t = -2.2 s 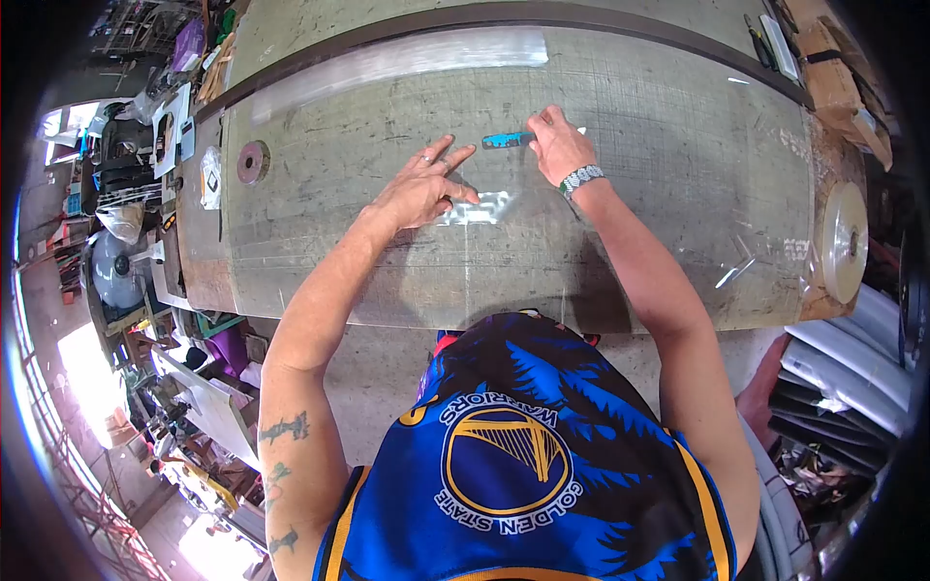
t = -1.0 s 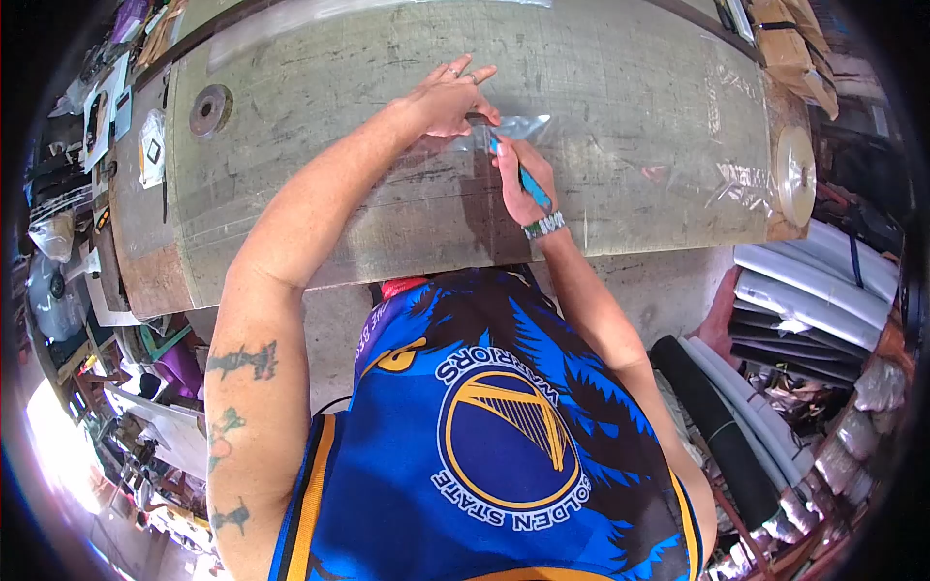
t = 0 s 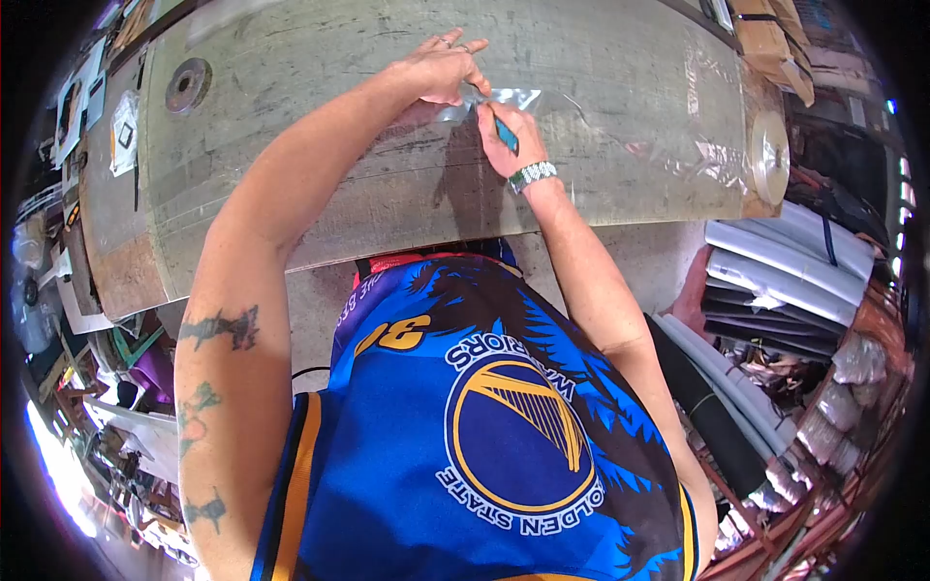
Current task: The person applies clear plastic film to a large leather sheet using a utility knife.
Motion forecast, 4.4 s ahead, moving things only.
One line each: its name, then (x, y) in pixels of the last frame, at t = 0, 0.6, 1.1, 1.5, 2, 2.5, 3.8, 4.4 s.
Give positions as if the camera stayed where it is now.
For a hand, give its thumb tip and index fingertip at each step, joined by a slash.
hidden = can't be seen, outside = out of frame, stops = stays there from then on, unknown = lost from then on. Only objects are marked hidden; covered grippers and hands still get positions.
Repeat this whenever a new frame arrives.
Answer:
blue utility knife: (503, 131) (561, 93) (546, 104) (555, 111) (565, 119) (565, 119) (565, 117) (607, 155)
clear plastic film strip: (436, 113) (366, 129) (327, 173) (402, 133) (372, 26) outside hidden hidden
clear plastic film strip: hidden hidden hidden hidden hidden hidden (615, 93) (606, 123)
left hand: (447, 101)/(488, 86) (459, 110)/(465, 70) (440, 154)/(430, 150) (492, 127)/(479, 117) (222, 84)/(222, 80) (200, 21)/(188, 27) outside (496, 90)/(487, 89)
right hand: (482, 110)/(485, 115) (560, 102)/(567, 83) (552, 120)/(559, 98) (512, 116)/(515, 112) (601, 1)/(604, 9) outside (591, 133)/(600, 116) (640, 182)/(648, 176)

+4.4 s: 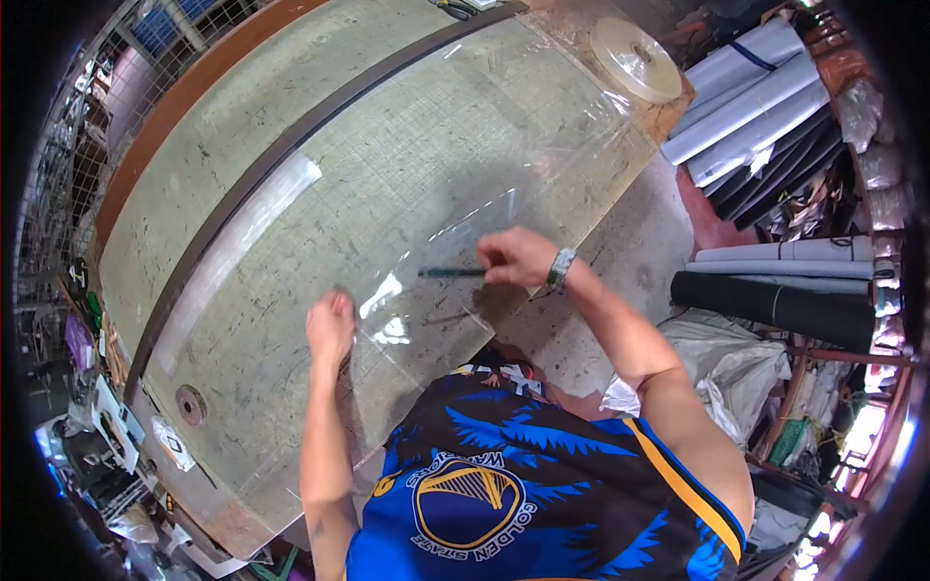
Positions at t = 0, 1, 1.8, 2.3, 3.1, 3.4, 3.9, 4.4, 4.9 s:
blue utility knife: (458, 272) (362, 200) stops
clear plastic film strip: (436, 247) (372, 371) (378, 415) (320, 425) (262, 432) (258, 436) (255, 435) (274, 425) (284, 388)
left hand: (347, 302)/(344, 304) (289, 447)/(285, 444) (397, 398)/(401, 386) (296, 488)/(297, 481) (217, 481)/(211, 484) stops
right hand: (490, 276)/(492, 264) (440, 284)/(428, 276) (388, 375)/(362, 360) (382, 328)/(388, 319) (346, 335)/(350, 329) (334, 349)/(336, 343) (338, 348)/(339, 341) (363, 314)/(376, 304) (379, 290)/(387, 272)

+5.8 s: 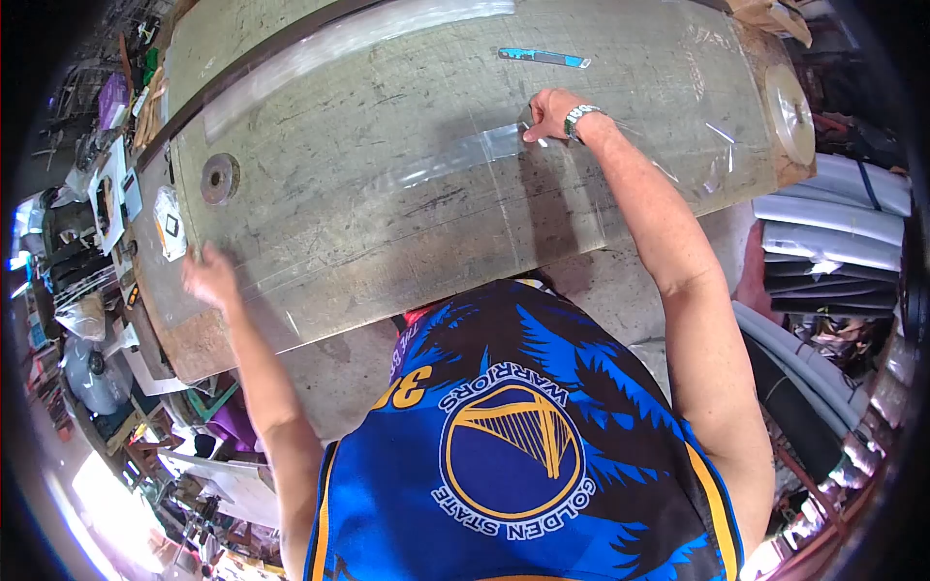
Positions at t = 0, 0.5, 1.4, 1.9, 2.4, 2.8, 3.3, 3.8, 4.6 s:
blue utility knife: (543, 57) (543, 57) (536, 59) (637, 85) (531, 184) (519, 173) (515, 170) (576, 117) (558, 132)
clear plastic film strip: (407, 174) (450, 160) (455, 157) (459, 157) (451, 162) (449, 162) (446, 163) (432, 173) (439, 205)
left hand: (207, 243)/(193, 247) (471, 154)/(502, 138) (463, 154)/(492, 134) (457, 157)/(491, 133) (453, 154)/(487, 134) unknown
right hand: (528, 139)/(543, 123) (527, 139)/(536, 114) (556, 65)/(560, 57) (623, 68)/(623, 86) (504, 162)/(500, 158) (492, 148)/(493, 148) (483, 150)/(491, 153) (566, 134)/(570, 117) (506, 206)/(497, 184)

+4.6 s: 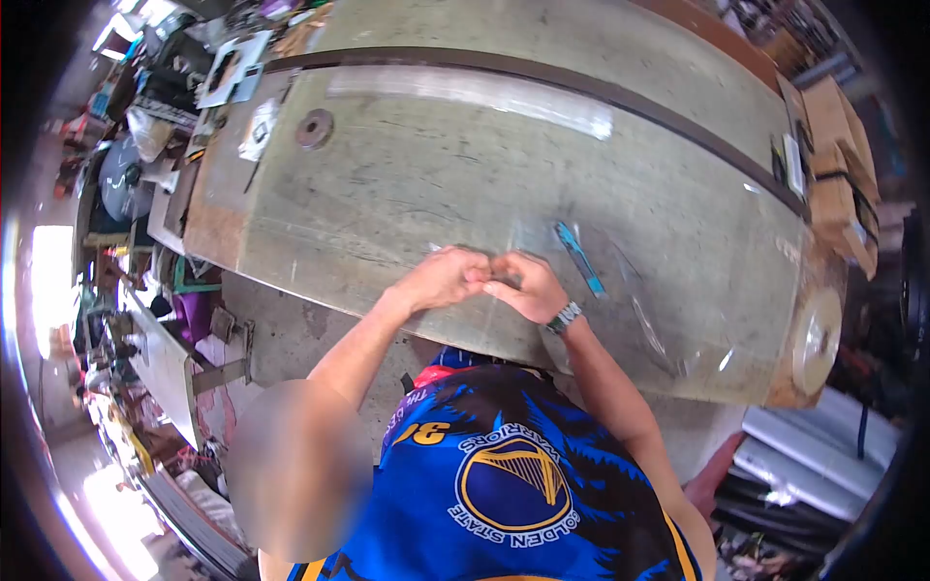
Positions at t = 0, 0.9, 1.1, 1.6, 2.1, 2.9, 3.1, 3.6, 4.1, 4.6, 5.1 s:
blue utility knife: (580, 259) (580, 259) (580, 259) (580, 259) (580, 259) (545, 273) (545, 280) (608, 239) (636, 212) stops
clear plastic film strip: (443, 259) (453, 84) (446, 88) (468, 93) (474, 93) hidden hidden hidden hidden hidden hidden
clear plastic film strip: hidden hidden hidden hidden hidden (621, 264) (637, 296) (562, 259) (534, 267) (554, 273) (518, 275)
left hand: (484, 290)/(480, 280) (341, 76)/(336, 80) (342, 79)/(333, 78) (334, 78)/(331, 81) (331, 81)/(328, 83) (595, 256)/(596, 221) (603, 246)/(605, 226) (481, 212)/(471, 213) (433, 230)/(418, 230) (593, 330)/(624, 292) (505, 358)/(523, 335)
right hand: (489, 290)/(496, 270) (610, 113)/(622, 121) (606, 114)/(618, 119) (613, 132)/(622, 135) (625, 139)/(627, 137) (567, 288)/(568, 275) (565, 297)/(565, 281) (642, 255)/(644, 246) (623, 298)/(630, 273) (614, 328)/(619, 324) (528, 357)/(531, 352)

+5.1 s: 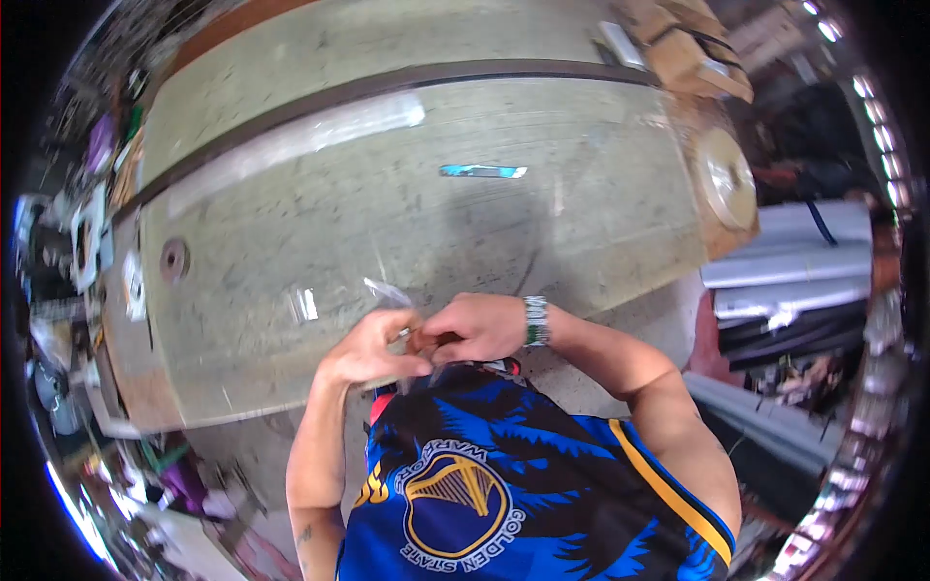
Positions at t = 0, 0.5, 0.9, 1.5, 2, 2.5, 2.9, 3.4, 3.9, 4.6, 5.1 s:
clear plastic film strip: (389, 296) (325, 348) (266, 368) (245, 341) (232, 332) (231, 331) (240, 338) (269, 324) (290, 302) (303, 293) (367, 278)
left hand: (424, 373)/(427, 344) (261, 392)/(261, 386) (188, 389)/(186, 388) (166, 367)/(166, 369) (158, 350)/(157, 352) (158, 350)/(157, 350) (160, 347)/(161, 347) (161, 348)/(164, 345) (162, 347)/(163, 348) (155, 326)/(143, 328) (368, 273)/(388, 259)
right hand: (440, 362)/(442, 356) (406, 335)/(405, 328) (407, 340)/(420, 342) (389, 299)/(392, 299) (377, 280)/(383, 281) (377, 281)/(382, 282) (380, 277)/(393, 276) (389, 278)/(404, 274) (400, 258)/(414, 253) stops

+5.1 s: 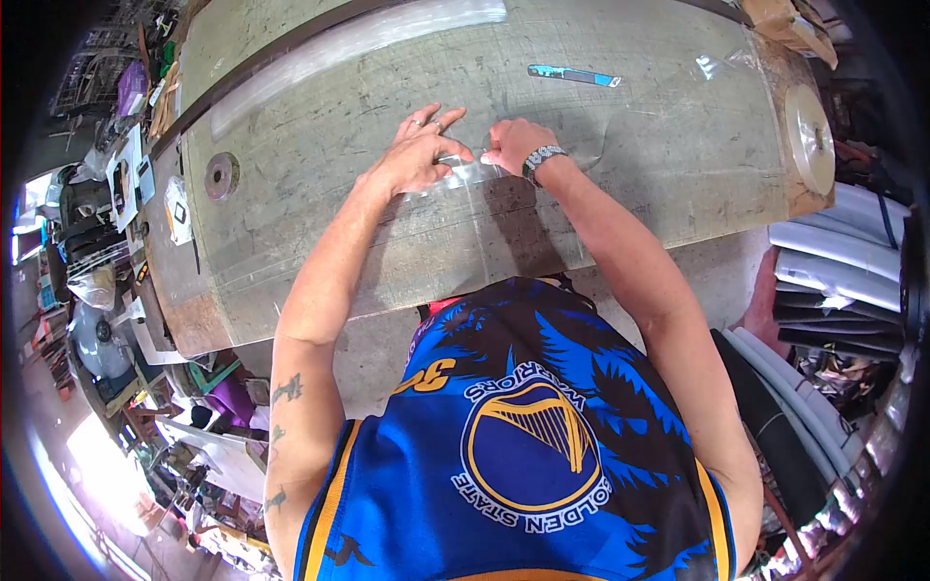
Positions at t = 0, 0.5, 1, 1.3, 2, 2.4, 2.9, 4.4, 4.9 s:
blue utility knife: (573, 76) (573, 76) (570, 60) (614, 86) (493, 209) (490, 200) (484, 189) (522, 150) (522, 150)
clear plastic film strip: (443, 180) (443, 177) (439, 175) (431, 186) (428, 189) (428, 187) (421, 190) (365, 228) (361, 165)
left hand: (445, 175)/(469, 159) (445, 176)/(469, 156) (444, 174)/(468, 154) (444, 178)/(467, 156) (438, 174)/(466, 154) (438, 174)/(468, 154) (439, 174)/(467, 153) (437, 218)/(425, 215) (321, 221)/(320, 214)
right hand: (485, 161)/(499, 148) (537, 88)/(544, 82) (575, 69)/(586, 66) (590, 68)/(591, 69) (467, 187)/(467, 184) (463, 180)/(465, 173) (454, 168)/(461, 166) (458, 196)/(455, 161) (459, 84)/(464, 74)

